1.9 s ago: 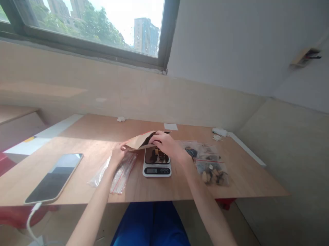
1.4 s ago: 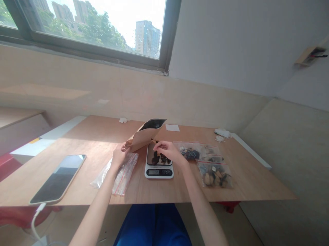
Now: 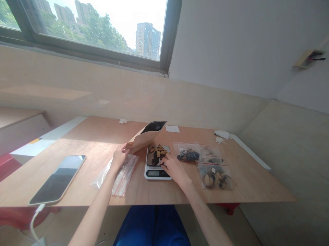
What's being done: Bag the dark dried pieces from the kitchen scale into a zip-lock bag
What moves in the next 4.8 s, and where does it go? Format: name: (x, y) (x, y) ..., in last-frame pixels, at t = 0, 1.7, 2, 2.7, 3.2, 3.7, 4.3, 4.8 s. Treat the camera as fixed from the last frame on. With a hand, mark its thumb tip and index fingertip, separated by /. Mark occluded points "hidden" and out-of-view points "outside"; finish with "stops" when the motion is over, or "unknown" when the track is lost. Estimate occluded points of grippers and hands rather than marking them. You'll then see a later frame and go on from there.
brown kraft paper pouch: (145, 137) (146, 146) (147, 146) (146, 147) (145, 147) (137, 144) (136, 128) (135, 130)
left hand: (132, 148)/(130, 145) (128, 150)/(132, 144) (127, 151)/(132, 144) (127, 149)/(131, 143) (126, 149)/(131, 143) (124, 147)/(129, 143) (123, 144)/(124, 144) (124, 145)/(120, 142)
right hand: (164, 164)/(162, 165) (157, 146)/(151, 148) unknown

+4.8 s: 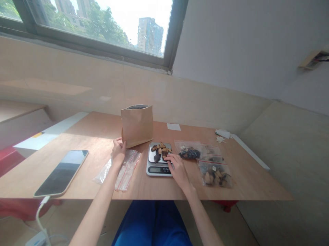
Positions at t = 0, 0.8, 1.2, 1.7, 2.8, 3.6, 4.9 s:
stack of empty clear zip-lock bags: (122, 170) (121, 182) (123, 184) (122, 171) stops
single clear zip-lock bag: hidden hidden hidden hidden (141, 160) (147, 163) (146, 163)
left hand: (125, 141)/(121, 138) (131, 148)/(130, 158) (133, 170)/(125, 177) (130, 168)/(128, 173) (138, 151)/(135, 161) (144, 150)/(141, 160) (140, 153)/(139, 163)
right hand: (170, 162)/(164, 161) (170, 185)/(162, 186) (159, 195)/(150, 197) (153, 192)/(144, 193) (172, 153)/(170, 154) (168, 153)/(167, 151) (159, 157)/(157, 154)

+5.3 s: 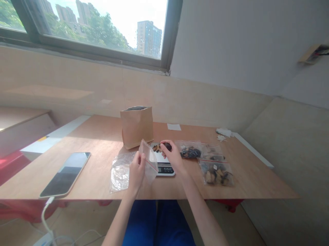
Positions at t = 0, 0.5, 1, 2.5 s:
dark dried pieces: (163, 148) (159, 146) (158, 147) (154, 152)
right hand: (161, 145)/(160, 144) (165, 146)/(160, 144) (163, 148)/(160, 143) (150, 146)/(149, 147)

